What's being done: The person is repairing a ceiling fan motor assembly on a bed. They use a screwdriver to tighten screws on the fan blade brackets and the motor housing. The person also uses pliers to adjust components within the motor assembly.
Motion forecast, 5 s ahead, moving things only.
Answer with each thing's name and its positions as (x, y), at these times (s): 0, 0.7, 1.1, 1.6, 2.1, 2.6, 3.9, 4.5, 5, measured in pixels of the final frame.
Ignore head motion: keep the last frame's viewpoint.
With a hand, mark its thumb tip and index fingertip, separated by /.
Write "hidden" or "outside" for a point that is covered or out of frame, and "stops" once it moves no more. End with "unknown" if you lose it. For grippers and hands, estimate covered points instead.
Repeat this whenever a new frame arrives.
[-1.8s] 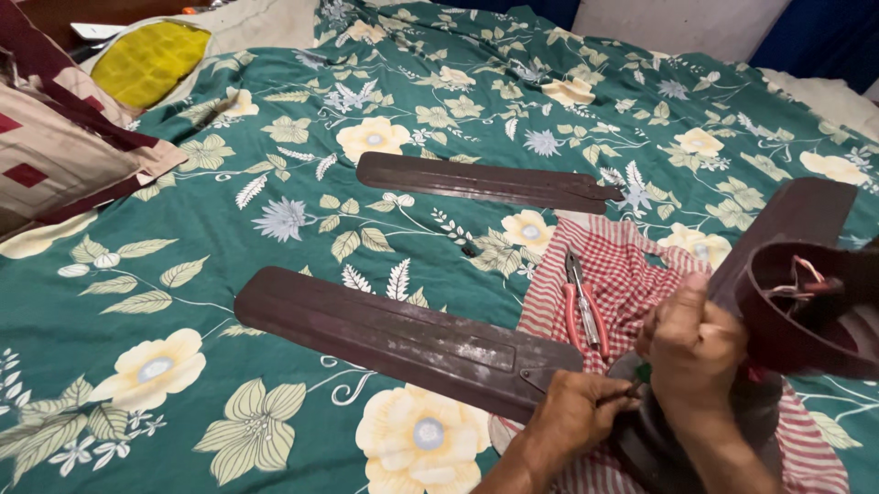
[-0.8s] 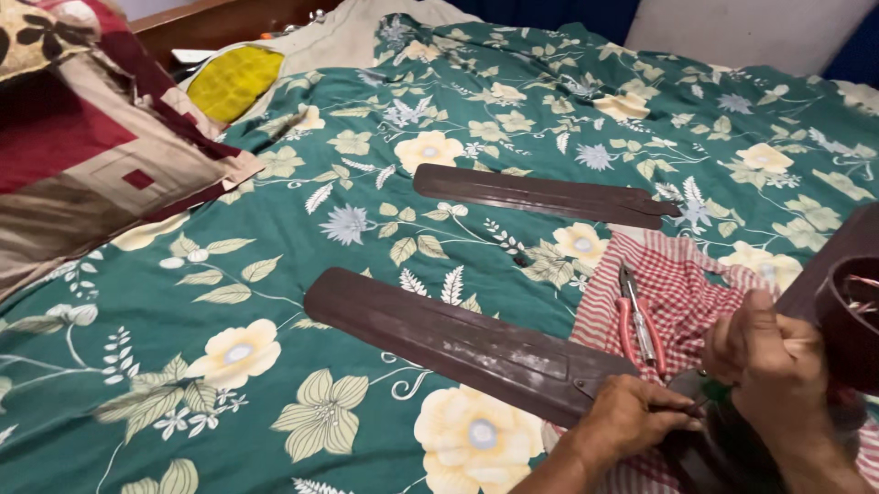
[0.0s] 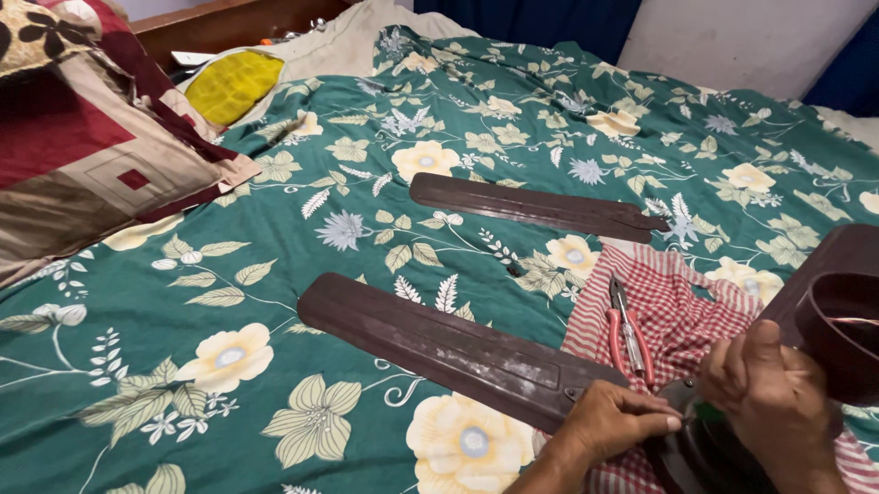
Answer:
green-handled screwdriver: (706, 410) (715, 401) (703, 405) (703, 404) (702, 405) (688, 399) (695, 404) (695, 395) (699, 398)
left hand: (672, 423)/(671, 413) (672, 429)/(668, 422) (670, 432)/(667, 418) (669, 431)/(664, 420) (671, 433)/(667, 421) (672, 429)/(668, 419) (639, 479)/(637, 399) (634, 442)/(633, 408) (655, 441)/(661, 412)
right hand: (762, 325)/(740, 379) (751, 328)/(717, 355) (728, 318)/(691, 323) (730, 318)/(693, 322) (735, 314)/(707, 341) (704, 310)/(673, 335) (718, 314)/(725, 376) (731, 319)/(734, 373) (738, 313)/(737, 370)

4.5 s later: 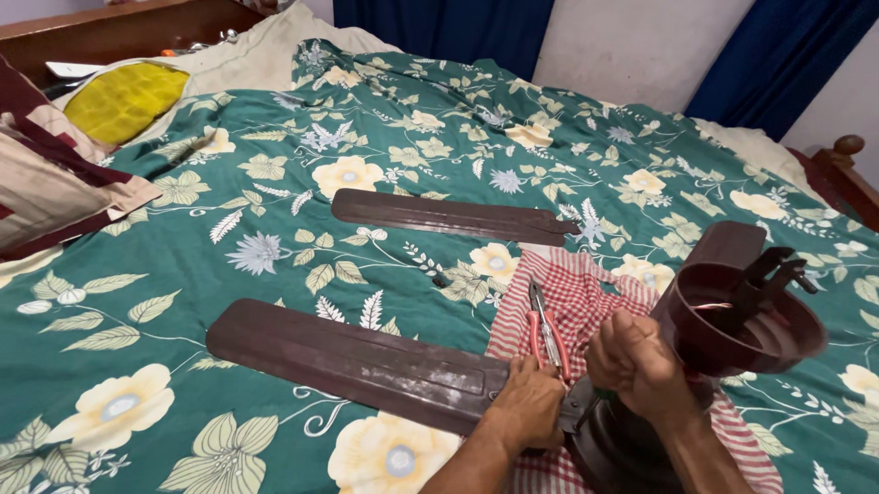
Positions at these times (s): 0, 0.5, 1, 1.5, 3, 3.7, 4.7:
left hand: (557, 437)/(555, 403) (574, 434)/(579, 405) (559, 401)/(568, 359) (585, 413)/(586, 404) (583, 412)/(585, 406) (583, 412)/(586, 408) (590, 414)/(588, 405)
right hand: (627, 314)/(632, 363) (632, 308)/(634, 361) (637, 308)/(625, 351) (623, 311)/(619, 357) (603, 305)/(613, 363) (634, 312)/(621, 361) (625, 394)/(612, 388)

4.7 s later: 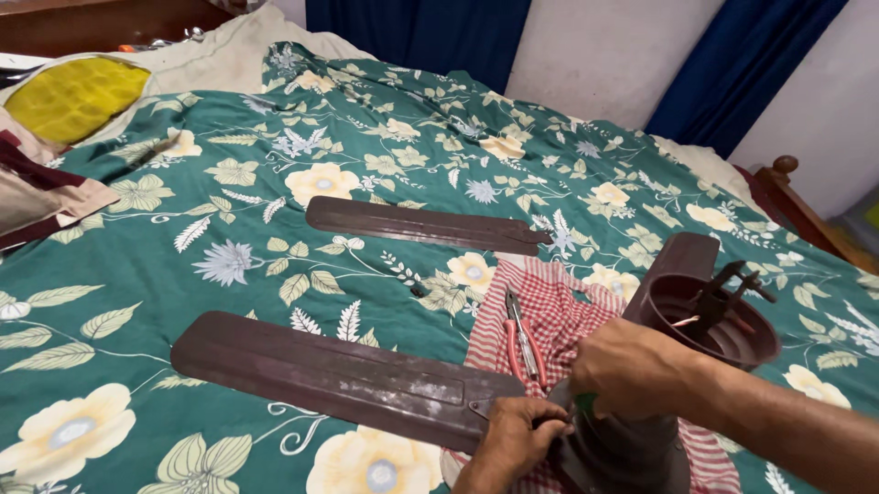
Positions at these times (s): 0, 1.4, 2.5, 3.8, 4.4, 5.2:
green-handled screwdriver: (584, 402) (589, 420) (584, 414) (587, 399) stops
right hand: (600, 405)/(588, 399) (604, 330)/(613, 383) (611, 332)/(610, 382) (602, 329)/(601, 380) (609, 327)/(596, 377) (610, 319)/(592, 370)

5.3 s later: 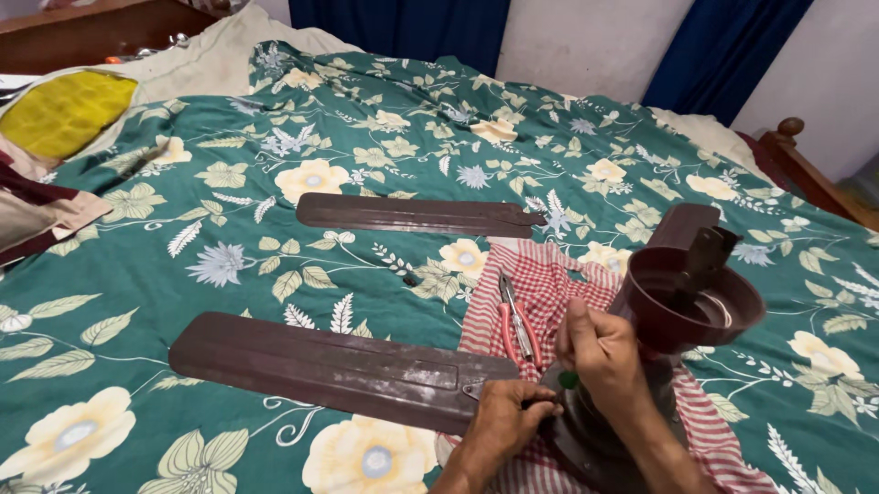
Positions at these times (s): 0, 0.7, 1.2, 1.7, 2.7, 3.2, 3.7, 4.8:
green-handled screwdriver: (567, 377) (570, 355) (572, 346) (566, 338) (566, 350) stops
left hand: (555, 407)/(553, 397) (556, 386)/(559, 374) (554, 380)/(554, 368) stops
right hand: (578, 302)/(572, 349) (570, 288)/(556, 292) (571, 294)/(551, 283) (565, 287)/(544, 280) (579, 290)/(563, 283) (588, 273)/(564, 282) (577, 283)/(552, 295) (560, 284)/(556, 324)

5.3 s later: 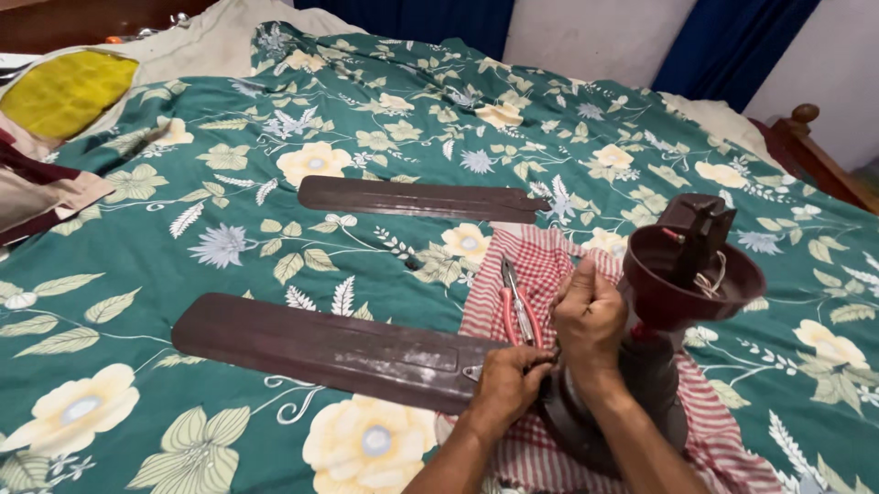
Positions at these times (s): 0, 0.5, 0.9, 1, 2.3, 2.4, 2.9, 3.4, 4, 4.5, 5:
green-handled screwdriver: (564, 346) (630, 394) (640, 417) (641, 417) (625, 425) (631, 425) (615, 423) (602, 431) (612, 431) (619, 441) (626, 437)
left hand: (549, 366)/(549, 353) (595, 430)/(594, 413) (607, 452)/(605, 430) (604, 451)/(603, 430) (598, 454)/(598, 434) (597, 456)/(598, 436) (590, 452)/(590, 429) (559, 449)/(579, 416) (549, 451)/(567, 416) stops
right hand: (581, 260)/(560, 296) (626, 351)/(618, 340) (642, 362)/(630, 359) (640, 364)/(628, 360) (623, 361)/(610, 394) (633, 358)/(627, 409) (617, 352)/(616, 397) (603, 342)/(600, 388) (615, 383)/(607, 409) (657, 362)/(631, 398) (637, 377)/(642, 429)

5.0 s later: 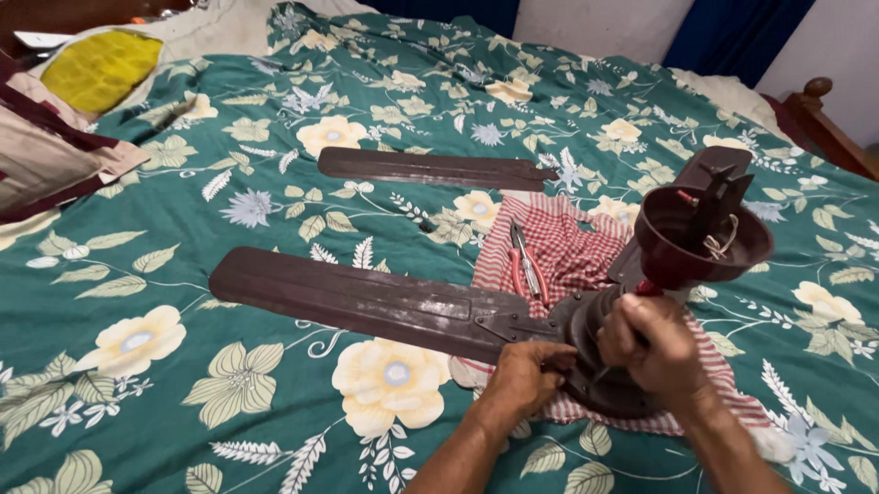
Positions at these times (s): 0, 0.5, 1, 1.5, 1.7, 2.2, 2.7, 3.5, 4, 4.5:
green-handled screwdriver: (625, 350) (614, 354) (616, 360) (614, 343) (615, 345) (607, 348) (609, 354) (598, 350) (610, 351) (618, 349)
left hand: (556, 379)/(573, 351) (596, 379)/(594, 359) (605, 382)/(604, 361) (590, 376)/(596, 364) (593, 384)/(597, 364) (588, 382)/(594, 365) (591, 382)/(594, 364) (584, 384)/(593, 373) (581, 385)/(593, 368) (572, 358)/(569, 341)
right hand: (636, 299)/(639, 342) (639, 281)/(626, 317) (607, 290)/(599, 325) (638, 263)/(630, 309) (624, 275)/(635, 317) (617, 275)/(627, 323) (621, 281)/(625, 324) (599, 274)/(601, 320) (640, 272)/(631, 324) (642, 274)/(633, 321)

